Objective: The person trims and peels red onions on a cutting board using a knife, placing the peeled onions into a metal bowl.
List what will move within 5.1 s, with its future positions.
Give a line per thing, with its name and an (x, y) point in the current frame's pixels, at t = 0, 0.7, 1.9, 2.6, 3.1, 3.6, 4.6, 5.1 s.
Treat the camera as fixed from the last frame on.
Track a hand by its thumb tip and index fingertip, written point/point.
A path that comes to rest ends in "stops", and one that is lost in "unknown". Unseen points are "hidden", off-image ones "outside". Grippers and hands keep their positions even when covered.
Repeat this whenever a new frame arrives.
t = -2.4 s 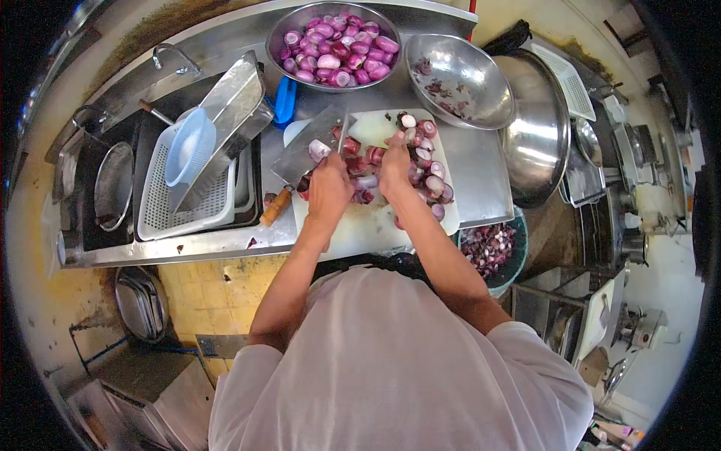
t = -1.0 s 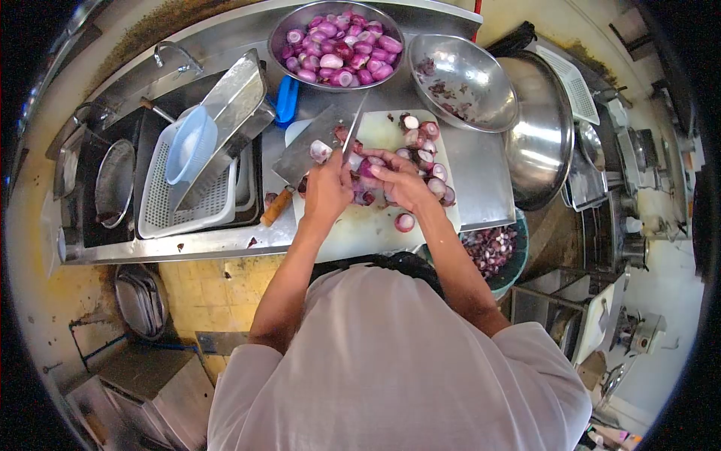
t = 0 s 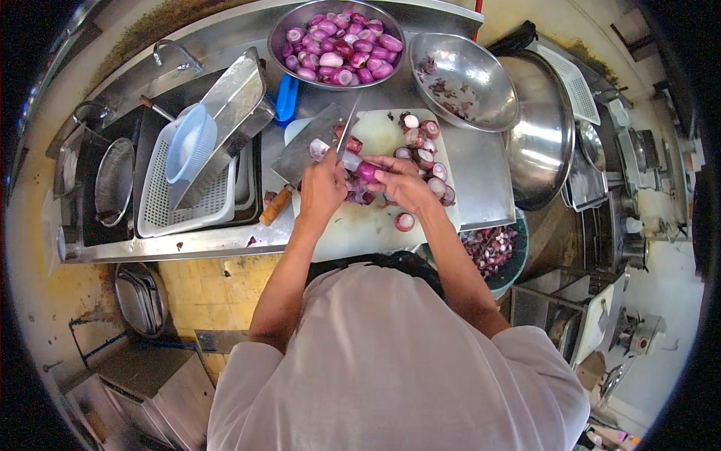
kitchen knife with wooden handle: (341, 147) (316, 161) (378, 178) (377, 160) (374, 150) (348, 147) (298, 140) (313, 149)
red onion: (367, 171) (380, 52) hidden hidden hidden hidden hidden hidden
red onion: hidden hidden (394, 145) (384, 157) (382, 156) (373, 164) (386, 174) (370, 40)
left hand: (340, 169)/(340, 154) (319, 179)/(321, 171) (374, 200)/(373, 191) (377, 178)/(371, 175) (371, 170)/(371, 159) (353, 166)/(349, 164) (310, 155)/(310, 153) (320, 166)/(321, 158)
right hand: (376, 170)/(365, 158) (398, 44)/(385, 45) (416, 127)/(388, 134) (400, 141)/(383, 149) (401, 138)/(381, 151) (380, 159)/(373, 153) (397, 178)/(382, 160) (400, 45)/(385, 46)

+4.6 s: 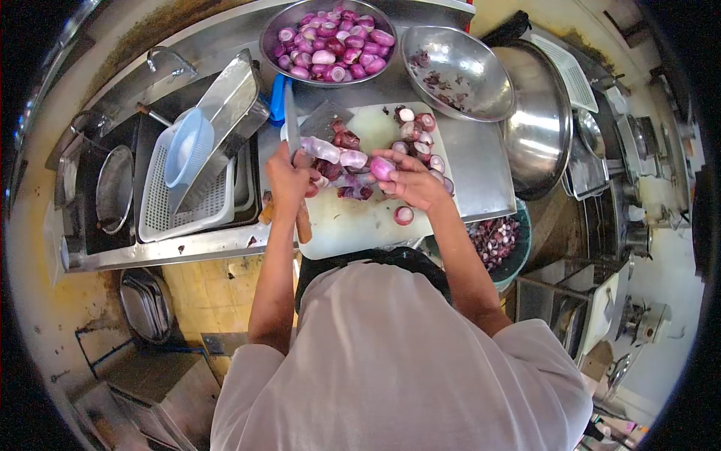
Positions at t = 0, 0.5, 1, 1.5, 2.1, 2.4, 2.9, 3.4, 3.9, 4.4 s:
kitchen knife with wooden handle: (293, 138) (307, 146) (287, 164) (297, 165) (360, 165) (360, 164) (361, 156) (358, 145) (348, 148) (352, 152)
red onion: (382, 168) (360, 35) hidden hidden hidden hidden hidden hidden hidden hidden
red onion: (383, 162) (383, 162) (383, 162) (376, 151) (385, 143) (377, 147) (375, 155) (373, 157) (377, 159) (369, 160)
left hand: (305, 152)/(305, 150) (315, 163)/(316, 155) (293, 180)/(296, 176) (303, 180)/(307, 174) (350, 194)/(351, 178) (360, 191)/(358, 187) (365, 173)/(360, 176) (357, 170)/(358, 157) (353, 162)/(356, 150) (357, 167)/(360, 151)
right hand: (393, 171)/(377, 154) (390, 39)/(374, 40) (398, 169)/(378, 154) (380, 167)/(376, 146) (398, 123)/(373, 133) (392, 124)/(374, 140) (384, 137)/(370, 144) (390, 137)/(367, 143) (387, 132)/(371, 147) (368, 150)/(361, 151)

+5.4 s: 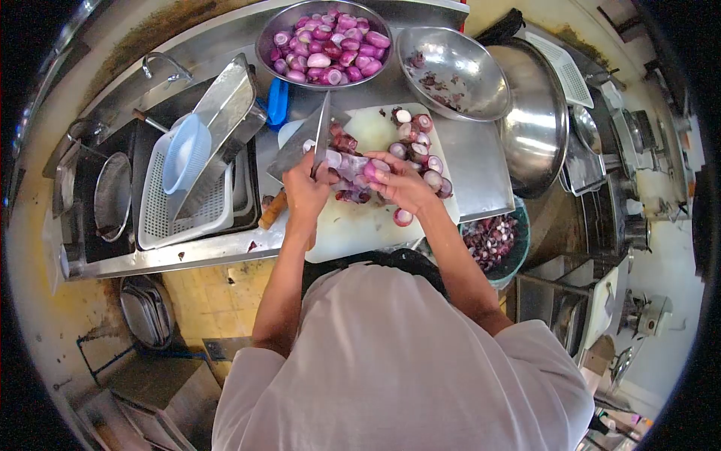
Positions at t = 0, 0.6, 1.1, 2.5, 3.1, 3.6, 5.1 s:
kitchen knife with wooden handle: (320, 149) (324, 160) (294, 174) (366, 163) (359, 160) (352, 157) (333, 158)
red onion: (376, 170) (380, 120) hidden hidden hidden hidden hidden
red onion: (398, 150) (398, 150) (398, 150) (380, 141) (370, 152) (365, 153) (372, 160)
left hand: (326, 166)/(326, 155) (327, 178)/(327, 154) (302, 188)/(298, 171) (365, 187)/(361, 183) (357, 183)/(355, 175) (349, 176)/(349, 164) (337, 169)/(341, 159)
right hand: (379, 174)/(367, 154) (386, 106)/(379, 108) (387, 115)/(381, 109) (399, 121)/(379, 125) (389, 129)/(367, 141) (389, 129)/(368, 139) (375, 163)/(366, 146)

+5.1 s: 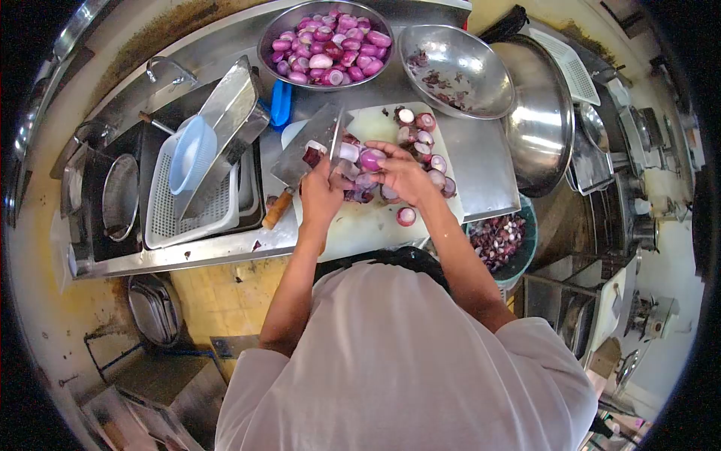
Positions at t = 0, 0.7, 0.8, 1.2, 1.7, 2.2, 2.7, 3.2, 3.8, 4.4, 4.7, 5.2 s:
kitchen knife with wooden handle: (333, 158) (329, 155) (349, 157) (353, 157) (338, 155) (321, 155) (290, 163) (282, 178) (372, 176) (372, 159) (340, 156) (346, 149)
red onion: (372, 160) (377, 159) (376, 159) (371, 163) (366, 168) (378, 162) (348, 58) hidden hidden hidden hidden hidden
red onion: (390, 192) (390, 192) (390, 192) (390, 192) (390, 192) (390, 192) (390, 192) (387, 178) (393, 138) (383, 150) (382, 158) (372, 165)
left hand: (338, 169)/(342, 159) (329, 168)/(331, 148) (343, 173)/(345, 147) (350, 184)/(353, 158) (340, 176)/(340, 164) (327, 173)/(321, 157) (298, 190)/(299, 175) (289, 200)/(290, 181) (369, 197)/(367, 193) (369, 181)/(365, 176) (343, 174)/(339, 167) (350, 165)/(351, 161)
right hand: (375, 162)/(367, 146) (378, 162)/(372, 147) (374, 162)/(372, 147) (369, 167)/(366, 149) (369, 172)/(363, 154) (384, 162)/(373, 148) (366, 51)/(357, 54) (393, 189)/(383, 170) (416, 115)/(392, 123) (398, 135)/(382, 137) (405, 136)/(388, 146) (381, 139)/(370, 147)

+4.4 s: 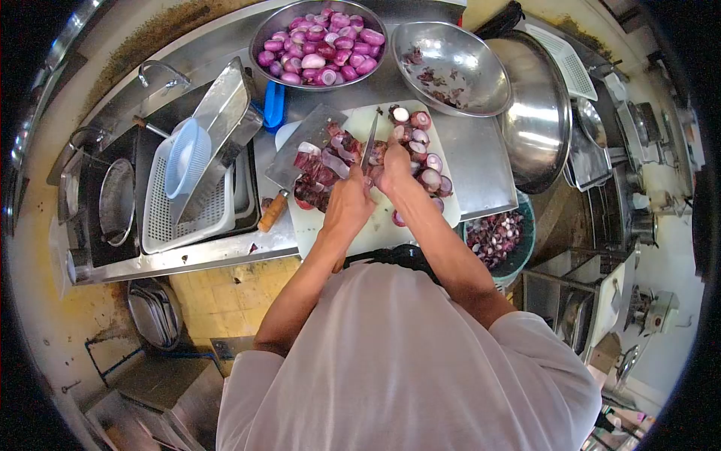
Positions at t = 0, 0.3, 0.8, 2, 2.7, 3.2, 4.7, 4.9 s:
kitchen knife with wooden handle: (366, 160) (334, 157) (340, 151) (323, 151) (335, 160) (359, 166) (296, 188) (302, 187)
red onion: (377, 151) (377, 159) (366, 167) (372, 174) (368, 174) (372, 172) hidden hidden
red onion: (399, 218) (399, 218) (399, 218) (399, 218) (399, 218) (399, 218) (397, 213) (390, 204)
left hand: (364, 183)/(359, 178) (338, 176)/(334, 169) (344, 167)/(345, 162) (328, 167)/(327, 160) (336, 176)/(338, 171) (358, 184)/(364, 175) (303, 201)/(304, 192) (310, 197)/(313, 187)
right hand: (393, 135)/(376, 137) (399, 136)/(382, 146) (375, 140)/(364, 148) (375, 183)/(363, 162) (374, 180)/(364, 160) (372, 181)/(365, 157) (405, 220)/(390, 210) (397, 209)/(392, 201)

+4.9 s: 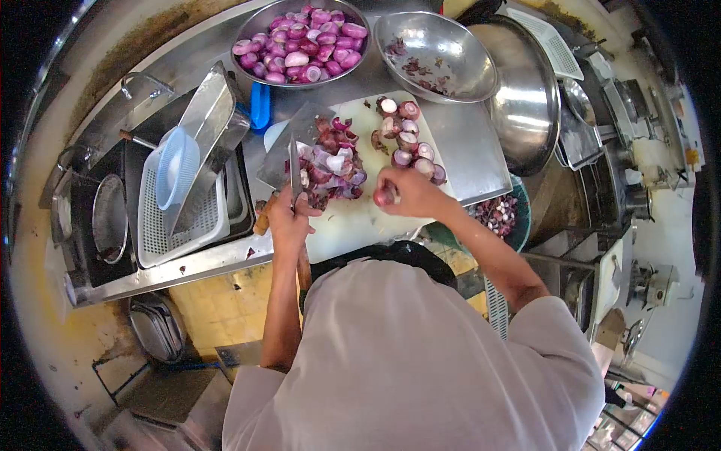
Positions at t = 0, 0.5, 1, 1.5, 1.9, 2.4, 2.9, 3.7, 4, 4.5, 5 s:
kitchen knife with wooden handle: (295, 186) (357, 176) (362, 174) (362, 172) (359, 164) (356, 163) (333, 155) (324, 146) (357, 156) (349, 154) (335, 153)
red onion: (385, 196) (383, 141) (379, 151) (377, 156) (372, 156) (367, 161) (373, 161) (364, 168) (368, 162) (359, 162) (358, 168)
left hand: (304, 196)/(306, 185) (358, 196)/(359, 187) (363, 189)/(365, 184) (364, 192)/(369, 183) (363, 186)/(357, 180) (359, 187)/(349, 170) (337, 176)/(335, 170) (335, 164)/(335, 157) (353, 173)/(354, 148) (349, 173)/(352, 161) (338, 172)/(336, 170)
right hand: (392, 201)/(386, 193) (394, 122)/(376, 123) (387, 132)/(375, 128) (386, 138)/(374, 136) (380, 142)/(366, 141) (379, 144)/(371, 145) (389, 143)/(374, 141) (369, 162)/(357, 154) (374, 154)/(360, 150) (370, 158)/(356, 150) (357, 167)/(351, 153)

